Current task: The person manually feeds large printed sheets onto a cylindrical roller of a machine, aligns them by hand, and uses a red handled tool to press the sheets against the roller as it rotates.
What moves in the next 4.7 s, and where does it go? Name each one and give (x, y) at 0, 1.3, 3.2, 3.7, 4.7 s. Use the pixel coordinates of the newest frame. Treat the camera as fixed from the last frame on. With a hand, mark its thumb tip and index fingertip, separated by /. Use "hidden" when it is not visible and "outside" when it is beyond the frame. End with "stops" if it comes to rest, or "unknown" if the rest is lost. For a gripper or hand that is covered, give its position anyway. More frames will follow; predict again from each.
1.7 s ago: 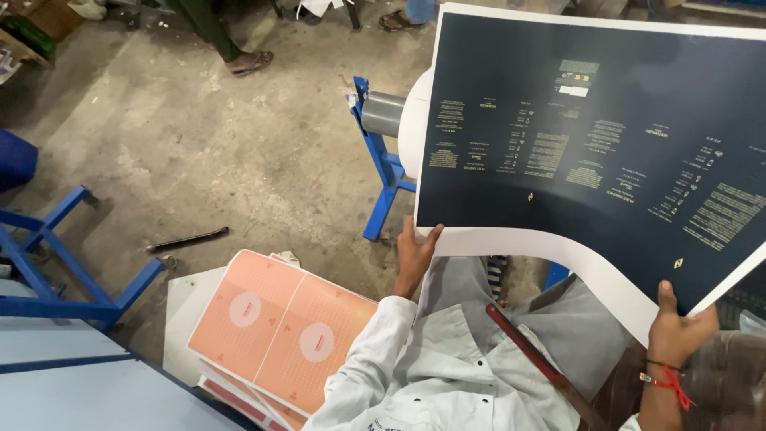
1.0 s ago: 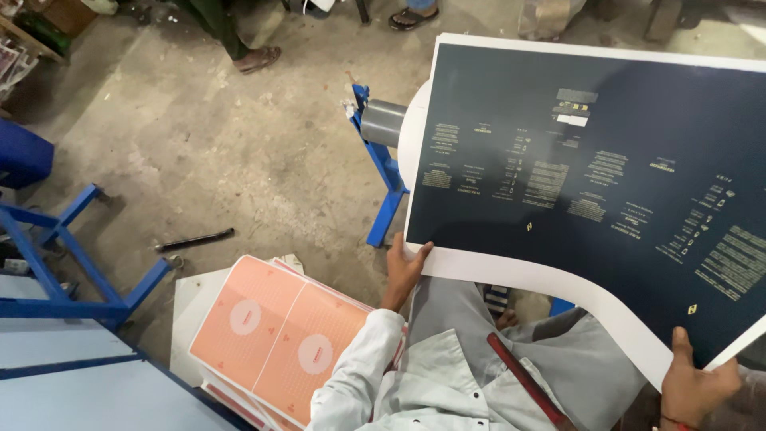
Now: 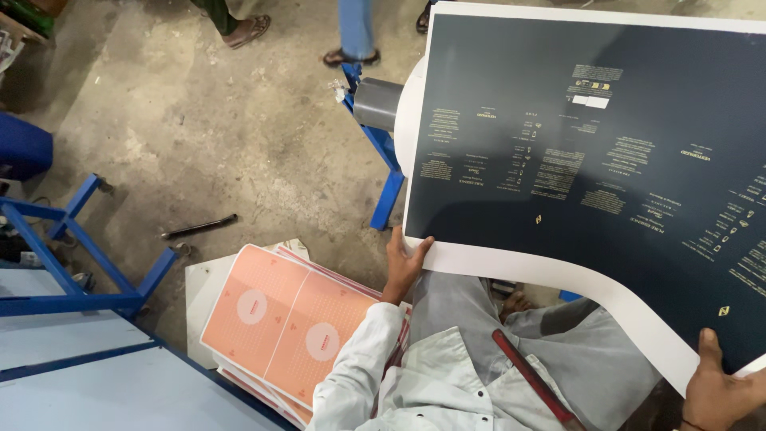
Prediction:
bunch of dark navy printed sheets: (610, 162) (527, 205) outside outside outside
roll of printed sheets on grey roller: (408, 117) (408, 117) (408, 117) (529, 139) (525, 127)
left hand: (431, 237)/(417, 227) (437, 225)/(421, 209) outside (567, 89)/(565, 75) (561, 97)/(565, 69)

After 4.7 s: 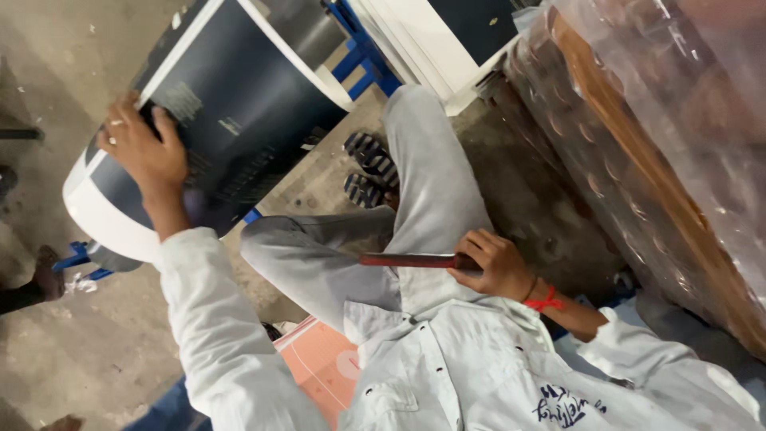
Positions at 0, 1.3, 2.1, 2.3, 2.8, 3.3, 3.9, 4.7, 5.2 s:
long red knife-like tool: (440, 261) (336, 70) (336, 103) (342, 108) (344, 123) (328, 171) (372, 126) (402, 118) (316, 91)
roll of printed sheets on grey roller: (213, 134) (192, 135) (172, 129) (174, 127) (172, 122) (213, 136) (180, 152) (161, 141) (162, 129)
bunch of dark navy printed sheets: hidden hidden hidden hidden (163, 88) (200, 104) (131, 93) (161, 118) (145, 92)
left hand: (160, 116)/(133, 97) (220, 107)/(167, 88) (134, 75)/(123, 74) (146, 92)/(126, 77) (186, 139)/(155, 107) (224, 152)/(196, 118) (141, 123)/(114, 97) (191, 184)/(173, 155) (169, 142)/(142, 108)
right hand: (450, 270)/(461, 255) (322, 72)/(311, 93) (320, 104)/(318, 127) (324, 109)/(321, 131) (328, 119)/(325, 142) (300, 157)/(306, 176) (352, 134)/(357, 155) (388, 117)/(384, 138) (298, 97)/(294, 119)

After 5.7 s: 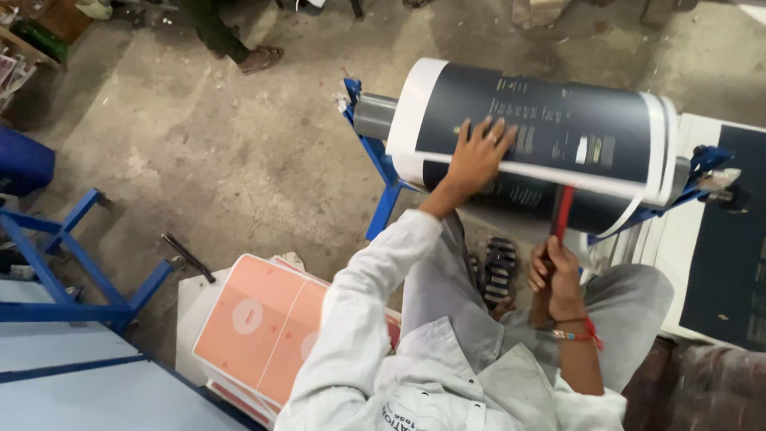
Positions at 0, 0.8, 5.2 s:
long red knife-like tool: (552, 251) (616, 280) (625, 238)
roll of printed sheets on grey roller: (529, 153) (503, 144) (523, 135)
bunch of dark navy printed sheets: (533, 120) (507, 114) (531, 99)
left hand: (498, 156)/(513, 122) (465, 149)/(481, 126) (519, 95)/(520, 83)
right hand: (558, 240)/(543, 256) (621, 277)/(598, 285) (626, 238)/(602, 247)

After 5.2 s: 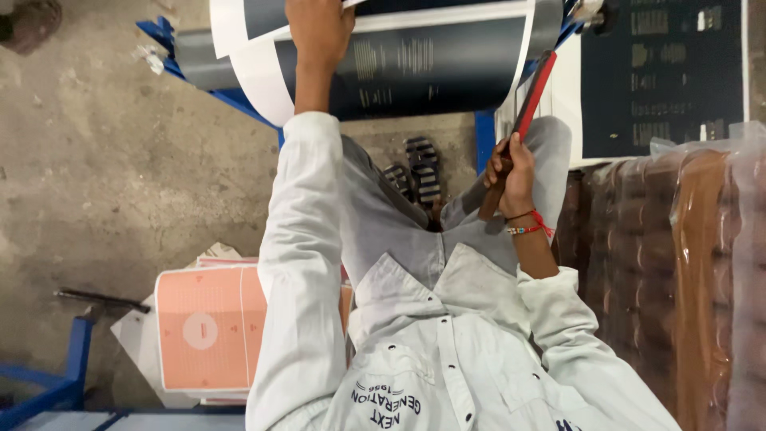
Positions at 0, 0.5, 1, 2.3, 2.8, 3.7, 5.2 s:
long red knife-like tool: (517, 135) (455, 125) (448, 153) (505, 113) (420, 150) (485, 280) (485, 280)
roll of printed sheets on grey roller: (377, 57) (401, 51) (395, 73) (367, 50) (373, 70) hidden (255, 63)
bunch of dark navy printed sheets: (365, 10) (404, 7) (389, 17) outside (369, 4) (406, 48) (492, 20)
left hand: (350, 10)/outside (369, 32)/outside (412, 105)/(365, 37) (345, 30)/outside (364, 81)/(353, 24) (402, 146)/(405, 102) (299, 129)/(341, 114)
right hand: (518, 132)/(501, 150) (460, 107)/(445, 127) (449, 135)/(447, 158) (497, 111)/(485, 129) (408, 132)/(407, 150) (522, 181)/(502, 171) unknown

